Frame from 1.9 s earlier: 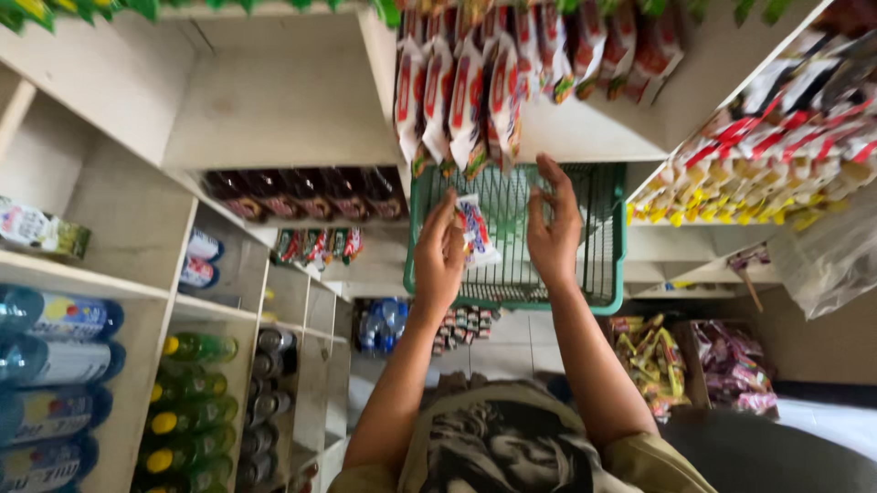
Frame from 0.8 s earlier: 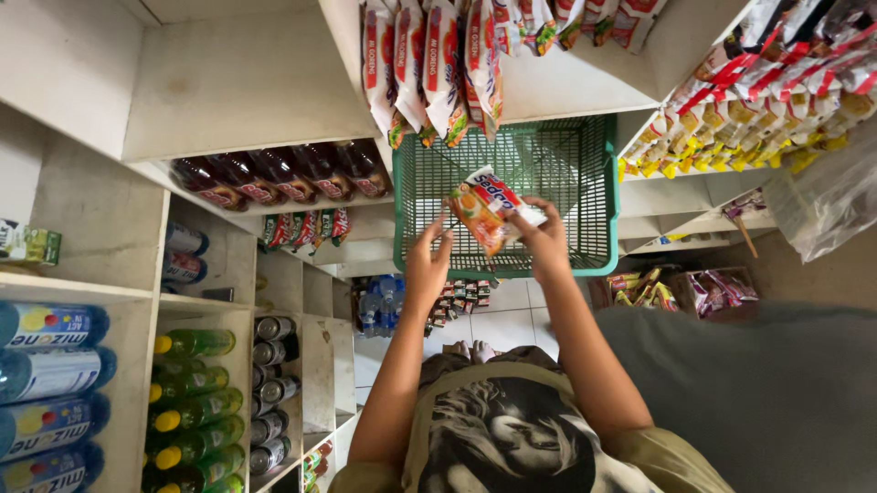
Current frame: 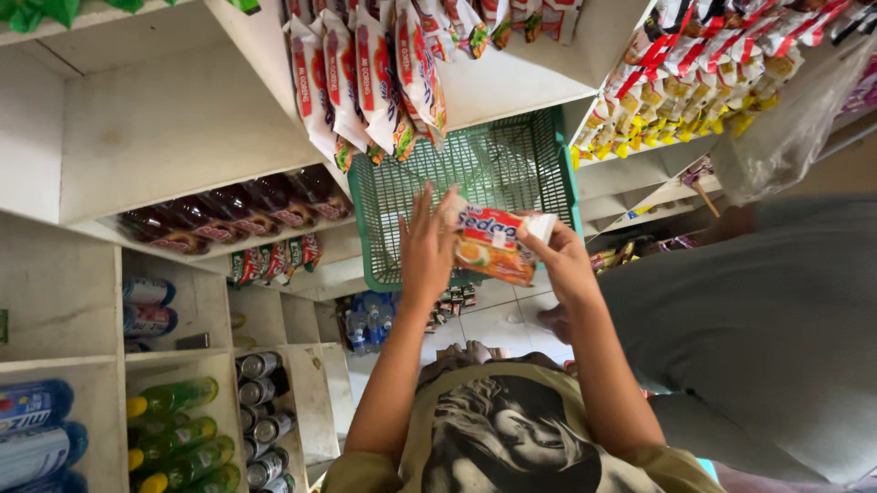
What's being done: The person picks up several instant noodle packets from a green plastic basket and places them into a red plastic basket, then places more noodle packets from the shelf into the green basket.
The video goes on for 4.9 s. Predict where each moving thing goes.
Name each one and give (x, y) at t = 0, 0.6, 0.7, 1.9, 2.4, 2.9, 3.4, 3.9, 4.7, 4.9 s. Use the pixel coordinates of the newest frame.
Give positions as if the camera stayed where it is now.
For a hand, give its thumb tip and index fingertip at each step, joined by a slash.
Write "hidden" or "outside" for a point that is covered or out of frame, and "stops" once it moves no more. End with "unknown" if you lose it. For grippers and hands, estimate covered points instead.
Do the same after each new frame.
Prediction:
white and orange Sedaap noodle packet: (496, 242) (504, 241) (506, 240) (494, 233) (498, 210) (469, 82) (436, 59) (440, 59) (450, 81) (450, 81)
left hand: (456, 222)/(450, 189) (481, 227)/(471, 206) (460, 227)/(457, 205) (439, 219)/(433, 228) (476, 231)/(473, 235) (483, 150)/(477, 147) (429, 165)/(412, 138) (425, 182)/(410, 159) (373, 224)/(363, 230) (374, 226)/(367, 233)
right hand: (520, 232)/(517, 217) (524, 229)/(523, 214) (535, 221)/(531, 212) (538, 224)/(538, 227) (516, 248)/(540, 201) (472, 148)/(509, 86) (437, 119)/(452, 63) (440, 117)/(457, 58) (561, 191)/(572, 198) (562, 192)/(574, 200)

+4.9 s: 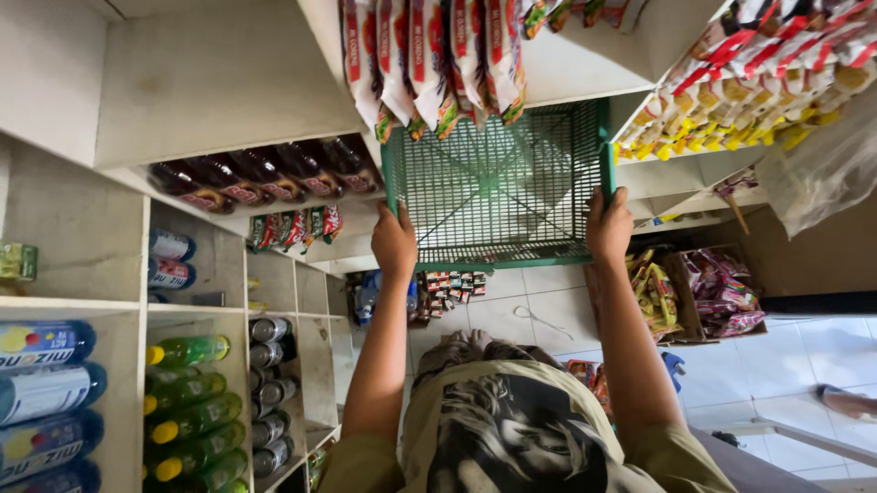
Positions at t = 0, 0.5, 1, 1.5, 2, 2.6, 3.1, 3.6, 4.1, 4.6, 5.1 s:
green plastic basket: (493, 185) (493, 185) (493, 202) (503, 236) (565, 254) (615, 299) (657, 301) (644, 312) (655, 296) (645, 321) (604, 335)
left hand: (401, 205)/(393, 211) (403, 207)/(394, 208) (399, 218)/(393, 221) (410, 256)/(401, 254) (471, 245)/(462, 239) (531, 265)/(521, 262) (561, 268)/(548, 264) (581, 279)/(577, 265) (585, 258)/(584, 247) (572, 278)/(574, 265) (541, 301)/(537, 293)
right hand: (597, 190)/(609, 201) (598, 190)/(609, 201) (589, 230)/(600, 240) (601, 275)/(609, 288) (646, 329)/(650, 338) (681, 386)/(682, 397) (727, 387)/(729, 390) (693, 387)/(692, 395) (690, 369)/(683, 378) (674, 392)/(667, 398) (634, 399)/(635, 402)

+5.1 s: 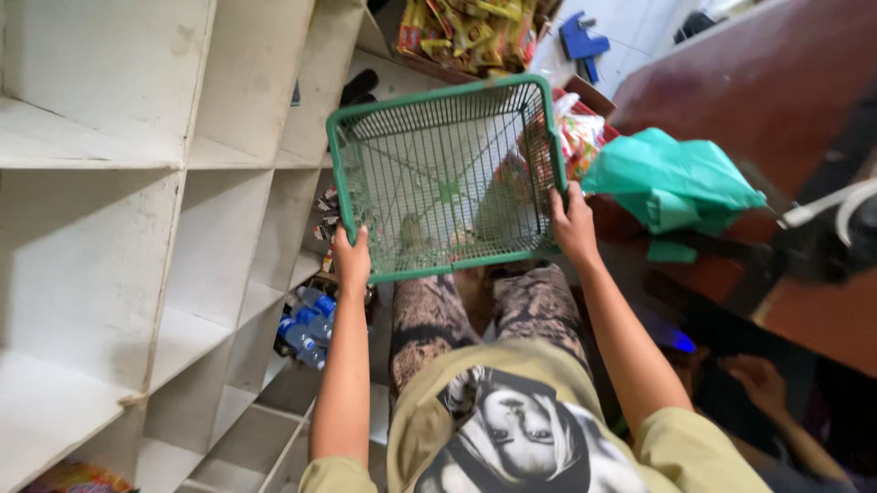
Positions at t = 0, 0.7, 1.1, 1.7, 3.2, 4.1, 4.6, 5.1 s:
green plastic basket: (448, 181) (424, 165) (420, 148) (420, 167) stops
white and orange Sedaap noodle packet: hidden hidden (566, 183) (566, 183) (571, 181) (552, 191) (452, 194) (446, 197)
left hand: (364, 228)/(354, 221) (361, 198)/(344, 190) (374, 179)/(352, 169) (415, 189)/(401, 167) (537, 177)/(543, 157) (514, 183)/(521, 170) (445, 193)/(441, 176) (443, 197)/(438, 180)
right hand: (555, 192)/(560, 189) (479, 182)/(502, 163) (464, 162)/(479, 143) (460, 183)/(471, 161) (540, 201)/(557, 192) (546, 208)/(549, 200) (517, 199)/(545, 169) (525, 187)/(545, 165)

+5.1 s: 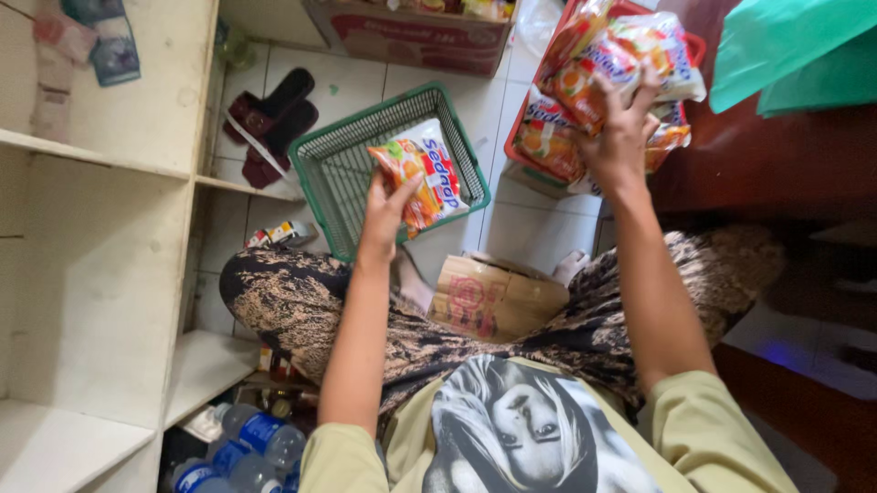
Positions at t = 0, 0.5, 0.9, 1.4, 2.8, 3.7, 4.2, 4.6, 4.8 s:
white and orange Sedaap noodle packet: (422, 175) (373, 197) (380, 204) (375, 191) (400, 169) (400, 169) (400, 169) (400, 169) hidden
pair of Sedaap noodle packets: (599, 79) (606, 70) (493, 124) (422, 189) (448, 155) (456, 100) stops
white and orange Sedaap noodle packet: hidden hidden hidden (576, 97) (576, 97) (596, 58) (481, 92) (381, 173) (386, 160)
white and orange Sedaap noodle packet: hidden hidden (619, 156) (619, 156) (673, 44) (701, 66) (564, 105) (434, 145) (432, 140)
left hand: (416, 178)/(403, 154) (374, 198)/(356, 185) (383, 206)/(368, 198) (387, 194)/(374, 176) (459, 151)/(437, 128) (589, 129)/(604, 115) (459, 132)/(470, 117) (387, 188)/(389, 174) (414, 167)/(404, 149)
right hand: (563, 136)/(597, 75) (592, 120)/(602, 85) (501, 187)/(501, 126) (433, 184)/(430, 163) (613, 93)/(669, 34) (644, 138)/(706, 106) (543, 184)/(583, 140) (435, 189)/(456, 150) (450, 175)/(465, 141)

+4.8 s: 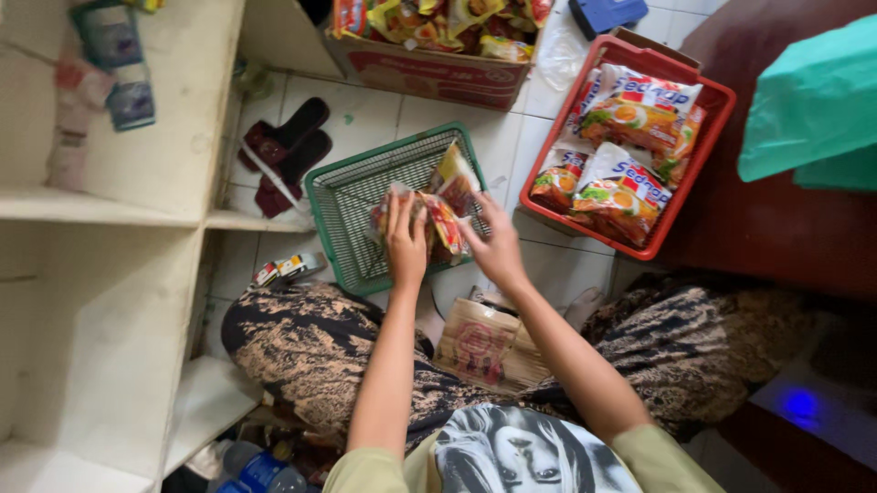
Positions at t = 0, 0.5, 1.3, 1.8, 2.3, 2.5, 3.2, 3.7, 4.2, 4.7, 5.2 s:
red plastic basket: (626, 144) (626, 144) (626, 144) (626, 144) (626, 144) (626, 144) (626, 144) (626, 144) (626, 144) (626, 144) (615, 161)
white and orange Sedaap noodle packet: (395, 216) (347, 208) stops
white and orange Sedaap noodle packet: (441, 226) (474, 245) (474, 245) hidden hidden hidden hidden hidden hidden hidden hidden
white and orange Sedaap noodle packet: (619, 194) (605, 181) (478, 189) (416, 221) (419, 192) (409, 185) stops
white and orange Sedaap noodle packet: (639, 110) (639, 110) (639, 110) (639, 110) (639, 110) (639, 110) (631, 124) (457, 182) (427, 202) (451, 203) (451, 203)
white and orange Sedaap noodle packet: (558, 178) (558, 178) (558, 178) (558, 178) (558, 178) (558, 178) (558, 178) (558, 178) (558, 178) (582, 183) (579, 196)
white and orange Sedaap noodle packet: (681, 145) (681, 145) (681, 145) (681, 145) (681, 145) (681, 145) (681, 145) (681, 145) (681, 145) (637, 136) (650, 169)
left hand: (424, 213)/(414, 195) (568, 199)/(566, 174) (469, 202)/(458, 185) (380, 237)/(370, 240) (436, 201)/(418, 172) (535, 163)/(542, 127) (585, 163)/(567, 119) (428, 217)/(434, 200) (431, 222)/(419, 206) (570, 189)/(574, 161) (572, 204)/(564, 164)
right hand: (460, 224)/(477, 190) (574, 216)/(630, 156) (549, 233)/(614, 177) (430, 230)/(455, 196) (500, 212)/(493, 198) (613, 169)/(625, 148) (650, 178)/(655, 131) (487, 237)/(488, 204) (454, 243)/(447, 210) (612, 129)/(655, 112) (596, 141)/(642, 129)

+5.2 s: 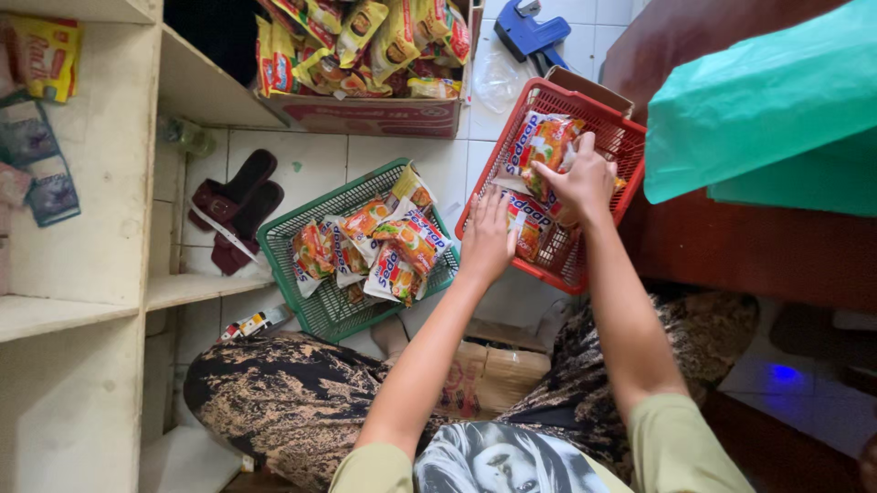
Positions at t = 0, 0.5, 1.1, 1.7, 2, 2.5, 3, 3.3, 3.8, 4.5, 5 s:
green plastic basket: (356, 251) (356, 251) (356, 251) (356, 251) (356, 251) (356, 251) (356, 251) (356, 251) (356, 251) (359, 250) (325, 226)
white and orange Sedaap noodle packet: (523, 223) (521, 225) (522, 221) (304, 268) (328, 298) (308, 275) (302, 306) (301, 287) (302, 288) (275, 285) (275, 285)
white and orange Sedaap noodle packet: (586, 189) (598, 220) (596, 227) (518, 182) (502, 206) (292, 355) (278, 302) (303, 285) (231, 252) (178, 232) (178, 232)
white and orange Sedaap noodle packet: (540, 149) (540, 149) (540, 149) (508, 196) (492, 221) (298, 316) (213, 306) (123, 276) stops
left hand: (519, 229)/(506, 193) (522, 236)/(494, 192) (539, 239)/(514, 209) (306, 273)/(295, 268) (330, 292)/(307, 280) (319, 283)/(307, 267) (306, 281)/(298, 266) (359, 283)/(329, 257) (352, 283)/(329, 260) (305, 284)/(260, 282) (253, 276)/(231, 280)
right hand: (532, 167)/(574, 150) (582, 183)/(586, 183) (654, 210)/(631, 206) (526, 171)/(548, 153) (518, 172)/(573, 158) (407, 295)/(434, 254) (350, 259)/(366, 247) (402, 277)/(398, 234) (375, 245)/(392, 209) (378, 254)/(418, 209) (360, 222)/(396, 166)

